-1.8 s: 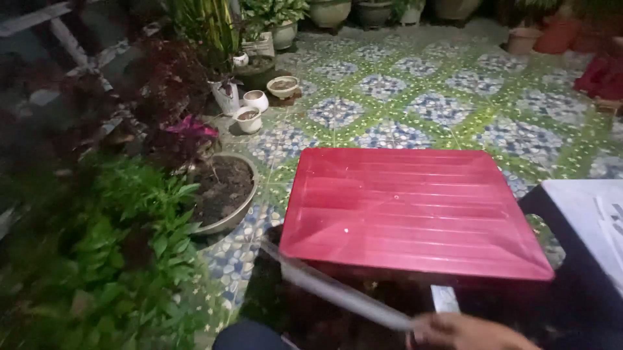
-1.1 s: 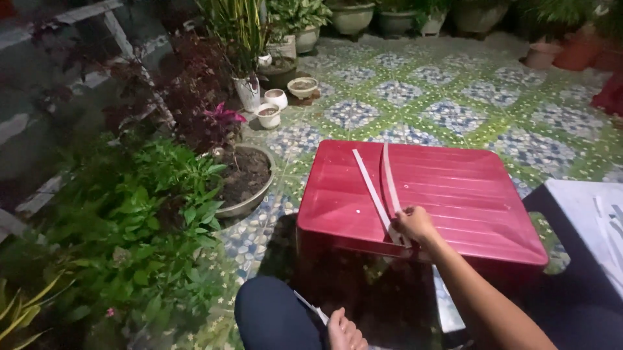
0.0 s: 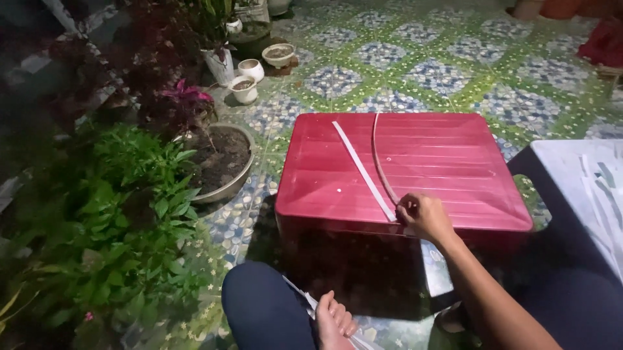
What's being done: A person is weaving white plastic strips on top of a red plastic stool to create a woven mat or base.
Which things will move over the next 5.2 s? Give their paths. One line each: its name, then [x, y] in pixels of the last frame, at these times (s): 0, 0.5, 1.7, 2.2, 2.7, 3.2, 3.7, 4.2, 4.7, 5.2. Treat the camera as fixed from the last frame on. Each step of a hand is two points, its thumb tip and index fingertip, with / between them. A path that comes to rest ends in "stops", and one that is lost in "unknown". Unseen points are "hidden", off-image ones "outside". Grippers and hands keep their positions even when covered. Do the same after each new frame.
short white plastic strip: [365, 171] [365, 171] [358, 167] [359, 167] [341, 168] stops
bundle of white plastic strips: [336, 323] [339, 330] [340, 333] [346, 332] stops
right hand: [399, 207]/[401, 208] [413, 199]/[432, 208] [387, 197]/[389, 201] [389, 203]/[392, 193] [332, 220]/[337, 199] [364, 218]/[367, 202] [359, 219]/[365, 204] [338, 219]/[344, 199] [353, 220]/[361, 199] [364, 232]/[363, 206]

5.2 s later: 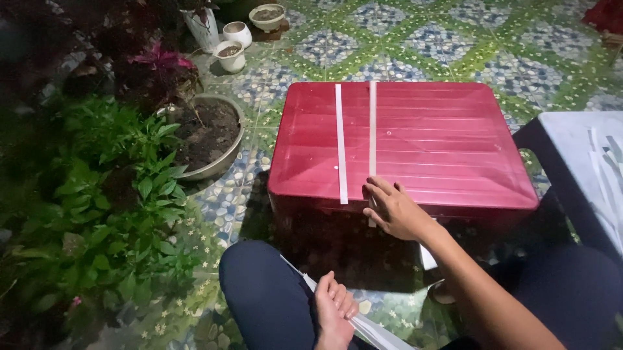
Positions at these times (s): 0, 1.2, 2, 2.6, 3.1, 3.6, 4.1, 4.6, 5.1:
white plastic strip: hidden hidden [424, 208] [409, 150] [403, 150] stops
long bent white plastic strip: hidden hidden hidden hidden hidden hidden [446, 220] [458, 185] [448, 197]
bundle of white plastic strips: [348, 312] [367, 297] [369, 308] [365, 312] [363, 309] [368, 300] [380, 320] [368, 314] [366, 315]
left hand: [332, 273]/[331, 297] [341, 254]/[358, 248] [336, 256]/[349, 247] [331, 265]/[346, 260] [332, 264]/[348, 258] [346, 256]/[363, 248] [337, 261]/[358, 250] [326, 263]/[347, 255] [329, 265]/[350, 258]
right hand: [365, 211]/[365, 183] [385, 296]/[382, 302] [424, 199]/[423, 203] [403, 165]/[412, 155] [390, 198]/[383, 186] [375, 296]/[376, 302] [439, 196]/[438, 215] [443, 139]/[457, 123] [445, 166]/[441, 165]

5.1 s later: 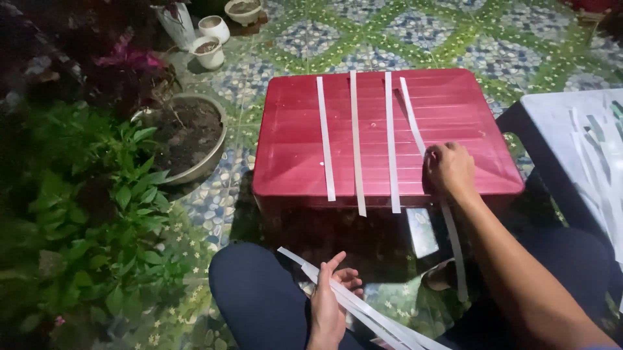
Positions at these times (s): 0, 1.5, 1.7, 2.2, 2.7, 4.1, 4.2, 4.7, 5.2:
long bent white plastic strip: [438, 185] [403, 218] [418, 217] [455, 178] [453, 141] [454, 124] [455, 172] [454, 160] [466, 154]
short white plastic strip: hidden hidden hidden hidden hidden [442, 140] [434, 138] [416, 138] [416, 138]
translucent white plastic strip: hidden hidden hidden hidden hidden [453, 129] [452, 131] [463, 120] [485, 116]
long white plastic strip: hidden [426, 290] [437, 288] [442, 297] [421, 334] [388, 336] [389, 337] [384, 335] [379, 334]
bundle of white plastic strips: [362, 310] [390, 234] [391, 219] [430, 183] [447, 167] hidden hidden hidden hidden
left hand: [323, 263]/[344, 254] [341, 175]/[358, 159] [339, 149]/[362, 135] [337, 128]/[357, 126] [337, 199]/[351, 197] [326, 231]/[343, 227] [326, 231]/[343, 227] [323, 233]/[339, 228] [324, 236]/[339, 232]
right hand: [433, 154]/[429, 153] [408, 248]/[403, 240] [408, 235]/[405, 240] [432, 184]/[429, 192] [428, 148]/[436, 154] [454, 140]/[463, 138] [445, 140]/[455, 137] [451, 126]/[457, 126] [475, 110]/[480, 111]

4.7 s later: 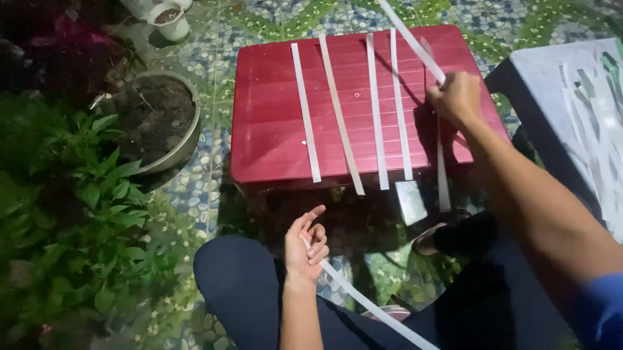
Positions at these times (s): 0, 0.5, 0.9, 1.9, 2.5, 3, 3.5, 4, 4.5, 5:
translucent white plastic strip: [448, 83] [470, 77] [528, 77] [580, 150] [503, 238] [563, 247] outside outside outside outside
long white plastic strip: [375, 309] [370, 310] [385, 322] [432, 318] [505, 300] [510, 280] [464, 300] [456, 290] [493, 274] [528, 173]
left hand: [308, 215]/[324, 208] [308, 217]/[324, 212] [328, 205]/[333, 190] [437, 151]/[406, 140] [424, 137]/[453, 141] [415, 156]/[422, 168] [384, 189]/[408, 197] [376, 188]/[396, 196] [391, 159]/[419, 165] [489, 149]/[479, 123]
right hand: [435, 90]/[442, 90] [460, 71]/[465, 72] [536, 79]/[527, 80] [575, 158]/[565, 153] [491, 255]/[481, 265] [524, 265]/[507, 265] outside outside [452, 235]/[449, 244] [484, 141]/[484, 141]

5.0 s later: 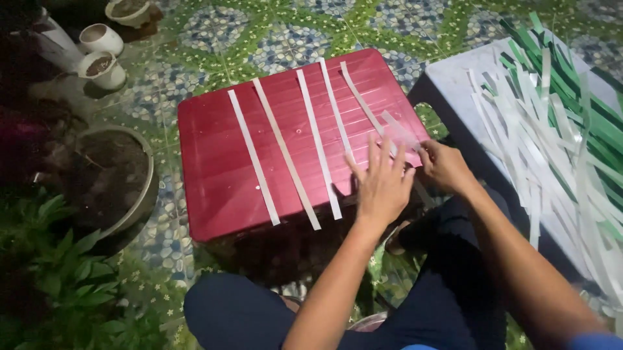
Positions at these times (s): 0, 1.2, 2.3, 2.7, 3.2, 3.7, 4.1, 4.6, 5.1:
long bent white plastic strip: [380, 130] [380, 130] [380, 130] [380, 130] [380, 130] [380, 133] [375, 135] [358, 141] [358, 141]
short white plastic strip: [341, 126] [341, 126] [336, 115] [329, 112] [321, 128] stops
long white plastic strip: [458, 173] [461, 150] [437, 152] [430, 158] [414, 176] [419, 173] [414, 173] [416, 166] [400, 148]
left hand: [413, 169]/[403, 146] [411, 191]/[386, 167] [374, 190]/[349, 169] [374, 191]/[349, 167] [367, 191]/[345, 169] stops
right hand: [417, 151]/[418, 149] [402, 150]/[393, 145] [379, 150]/[365, 147] [372, 152]/[358, 147] [350, 152]/[345, 150] [418, 184]/[409, 163] [421, 192]/[404, 166] [421, 173]/[416, 165] [410, 151]/[391, 147]

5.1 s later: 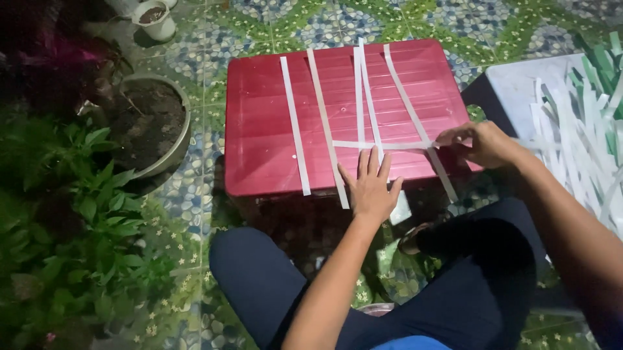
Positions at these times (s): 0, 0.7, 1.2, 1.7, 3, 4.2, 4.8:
long white plastic strip: [446, 143] [449, 147] [452, 148] [453, 140] [451, 129] [422, 135] [422, 136]
left hand: [404, 177]/[389, 151] [403, 177]/[391, 154] [405, 174]/[392, 148] [377, 176]/[344, 158] [351, 190]/[335, 166] [331, 172]/[300, 164] [334, 174]/[302, 161]
right hand: [456, 147]/[438, 140] [428, 160]/[419, 147] [459, 152]/[453, 144] [466, 143]/[457, 138] [474, 129]/[459, 126] [435, 138]/[422, 135] [428, 133]/[422, 134]

